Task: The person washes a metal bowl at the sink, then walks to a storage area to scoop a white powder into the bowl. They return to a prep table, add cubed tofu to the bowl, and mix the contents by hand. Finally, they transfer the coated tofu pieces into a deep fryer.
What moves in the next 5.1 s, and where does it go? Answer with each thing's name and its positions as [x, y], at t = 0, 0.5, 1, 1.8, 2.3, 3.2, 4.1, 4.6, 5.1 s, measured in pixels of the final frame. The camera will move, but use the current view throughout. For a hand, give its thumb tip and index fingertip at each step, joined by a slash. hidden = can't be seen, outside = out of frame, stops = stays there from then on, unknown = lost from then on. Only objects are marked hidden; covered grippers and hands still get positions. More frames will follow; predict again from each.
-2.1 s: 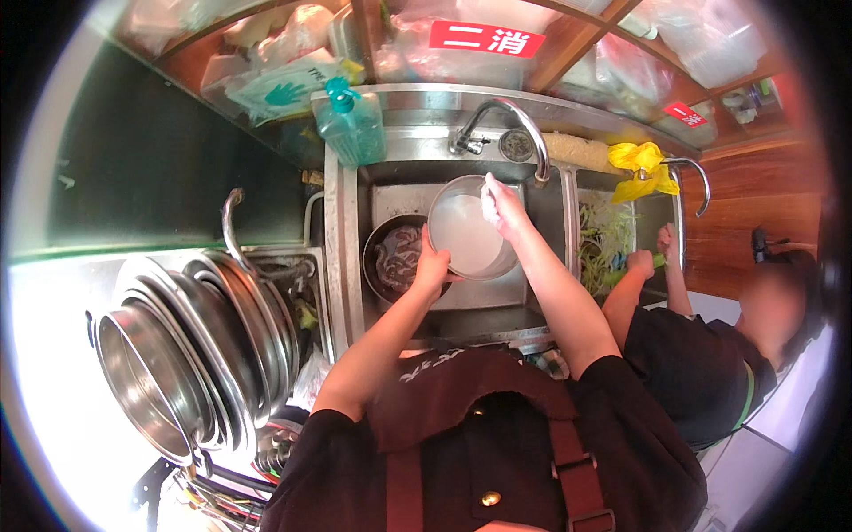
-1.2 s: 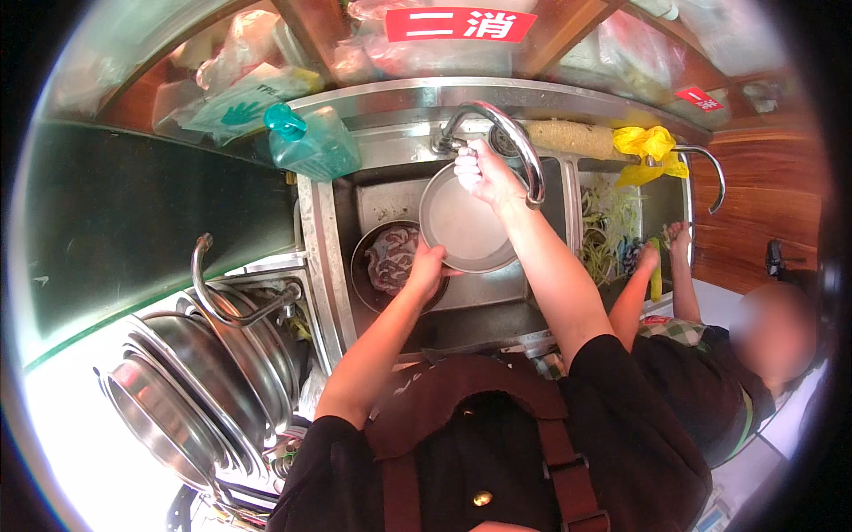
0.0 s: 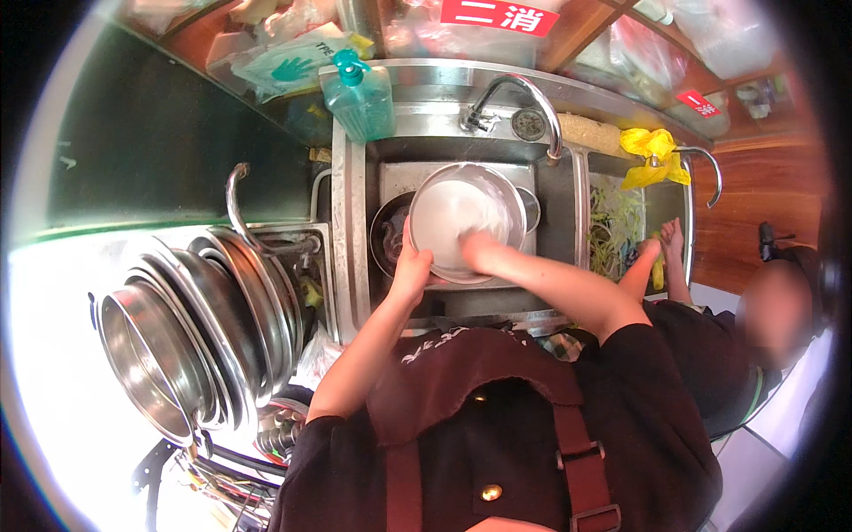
metal bowl of white batter: [466, 222] [453, 253] [495, 304] [467, 398] [429, 414] [395, 373] [412, 303] [417, 297] [419, 300]
left hand: [429, 257]/[414, 216] [416, 287]/[399, 244] [446, 321]/[448, 272] [434, 434]/[424, 404] [406, 448]/[382, 419] [382, 410]/[358, 382] [390, 347]/[359, 311] [390, 342]/[356, 299] [390, 343]/[361, 305]
right hand: [462, 249]/[462, 245] [440, 288]/[435, 277] [447, 306]/[443, 301] [436, 359]/[430, 348] [385, 397]/[375, 381] [403, 336]/[396, 319] [418, 317]/[416, 307] [395, 271]/[384, 264] [401, 315]/[393, 307]

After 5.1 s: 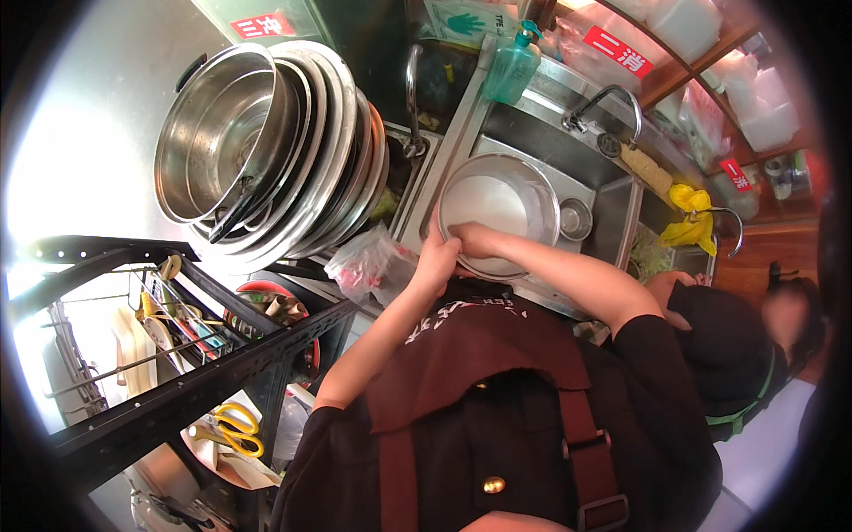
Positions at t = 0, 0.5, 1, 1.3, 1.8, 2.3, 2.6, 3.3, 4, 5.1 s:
metal bowl of white batter: [498, 217] [491, 214] [500, 203] [509, 202] [500, 203] [477, 197] [476, 206] [467, 216] [466, 217] [502, 227]
left hand: [456, 245]/[441, 207] [455, 243]/[439, 204] [460, 236]/[445, 194] [467, 236]/[455, 192] [465, 236]/[454, 198] [445, 229]/[440, 207] [442, 234]/[437, 217] [433, 243]/[425, 221] [437, 244]/[423, 223] [459, 257]/[453, 224]
right hand: [459, 246]/[451, 240] [480, 251]/[477, 245] [513, 173]/[490, 175] [559, 145]/[531, 134] [516, 204]/[511, 192] [593, 133]/[572, 141] [585, 137]/[574, 134] [582, 172]/[584, 187] [575, 158]/[573, 162] [574, 229]/[586, 212]

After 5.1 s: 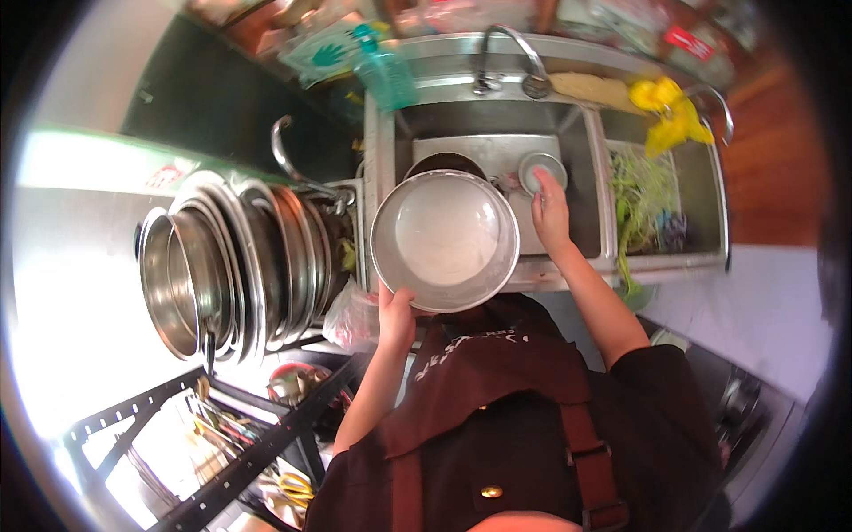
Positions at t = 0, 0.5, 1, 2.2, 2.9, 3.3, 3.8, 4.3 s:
metal bowl of white batter: [445, 241] [541, 255] [638, 401] [625, 524] outside outside outside outside
left hand: [411, 292]/[398, 261] [489, 290]/[490, 249] [616, 396]/[634, 369] [641, 514]/[642, 512] outside outside outside outside
right hand: [533, 198]/[537, 175] [570, 314]/[576, 304] [619, 427]/[622, 421] [524, 469]/[519, 467] outside outside outside outside

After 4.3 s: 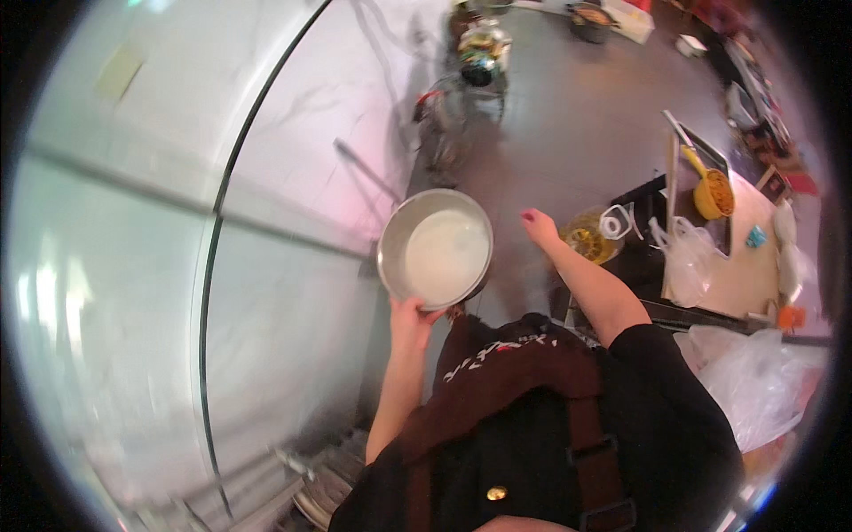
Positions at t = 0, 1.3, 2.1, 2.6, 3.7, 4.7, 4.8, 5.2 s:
metal bowl of white batter: [435, 250] outside outside outside outside outside stops
left hand: [420, 301]/[404, 280] outside outside outside outside outside stops
right hand: [522, 220]/[522, 214] [646, 131]/[646, 136] [689, 42]/[689, 44] [699, 73]/[698, 74] [691, 18]/[692, 19] outside outside outside

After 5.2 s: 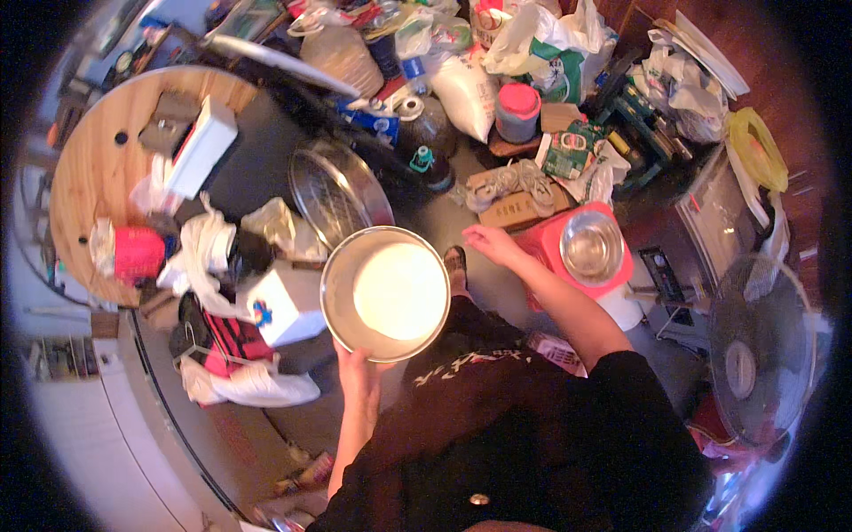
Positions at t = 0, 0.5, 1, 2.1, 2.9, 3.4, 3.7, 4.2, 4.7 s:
metal bowl of white batter: [385, 294] [406, 125] [447, 84] [441, 110] [455, 90] [468, 69] [473, 60] [494, 65] [576, 157]
white and green powder sack: [539, 56] [539, 56] [538, 65] [563, 99] [550, 80] [540, 61] [553, 60] stops
left hand: [368, 348]/[341, 317] [381, 160]/[365, 145] [420, 90]/[412, 90] [414, 110]/[400, 110] [428, 93]/[421, 95] [448, 77]/[435, 73] [455, 69]/[442, 61] [458, 69]/[459, 56] [530, 139]/[546, 119]
right hand: [476, 243]/[473, 235] [533, 140]/[533, 141] [535, 65]/[539, 67] [550, 72]/[553, 73] [549, 56]/[550, 58] [543, 51]/[537, 51] [515, 53]/[511, 56] [485, 109]/[485, 100] [546, 189]/[545, 184]

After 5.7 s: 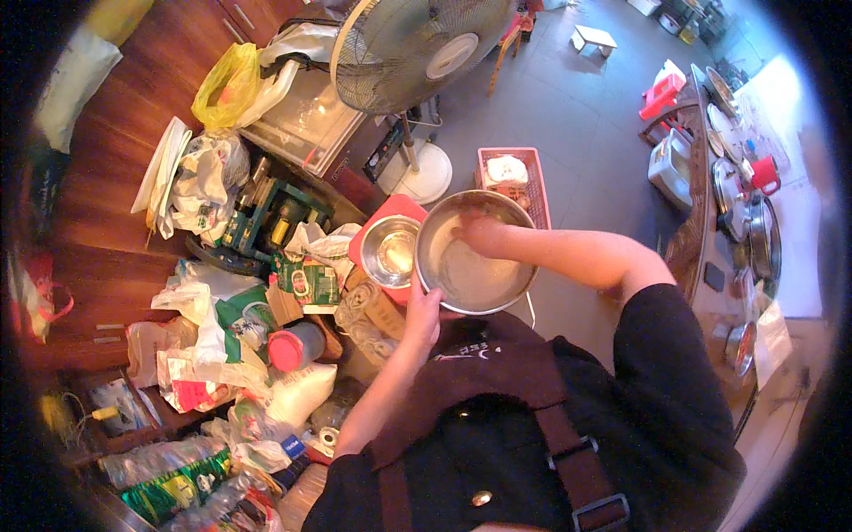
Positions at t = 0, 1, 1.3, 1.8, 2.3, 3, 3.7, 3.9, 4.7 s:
metal bowl of white batter: [475, 251] [615, 244] [654, 225] [672, 164] [669, 87] [645, 28] [656, 7] [658, 9] outside
left hand: [443, 291]/[421, 253] [583, 254]/[577, 217] [635, 225]/[630, 196] [653, 150]/[650, 135] [653, 78]/[645, 68] [636, 24]/[625, 16] [646, 1]/outside [648, 2]/outside outside
right hand: [473, 244]/[462, 238] [575, 276]/[564, 268] [633, 209]/[625, 208] [656, 150]/[649, 152] [648, 80]/[641, 84] [631, 36]/[629, 40] [647, 17]/[645, 21] [642, 11]/[640, 15] outside

